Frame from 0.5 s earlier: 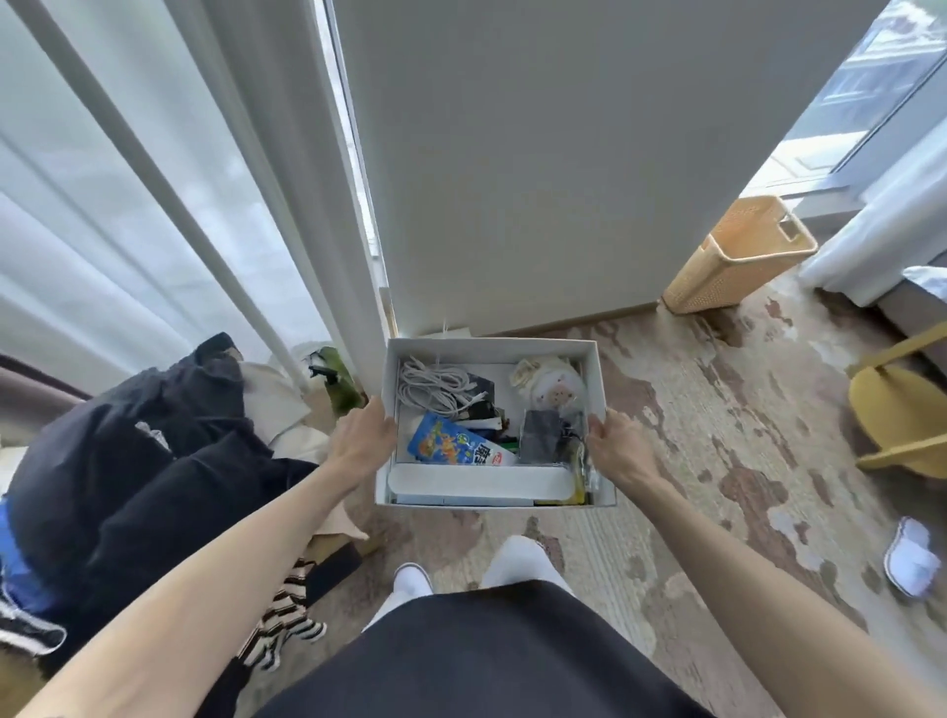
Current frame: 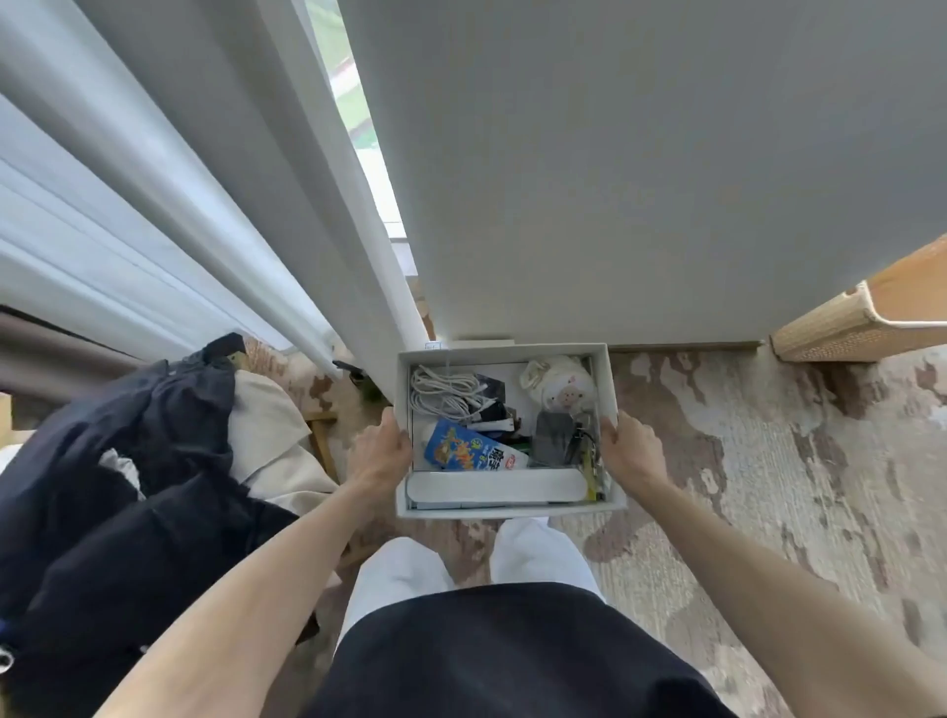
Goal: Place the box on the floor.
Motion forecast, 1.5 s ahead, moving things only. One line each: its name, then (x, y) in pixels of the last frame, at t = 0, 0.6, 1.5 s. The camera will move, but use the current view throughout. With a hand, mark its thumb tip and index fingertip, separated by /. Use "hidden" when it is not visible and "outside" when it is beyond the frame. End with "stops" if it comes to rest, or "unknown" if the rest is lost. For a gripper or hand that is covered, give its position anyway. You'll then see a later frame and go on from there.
white open box of assorted items: (507, 429) (487, 381) (465, 361)
left hand: (403, 432)/(398, 426) (415, 379)/(412, 376) (411, 359)/(407, 360)
right hand: (606, 419)/(606, 438) (554, 376)/(557, 390) (516, 359)/(519, 366)

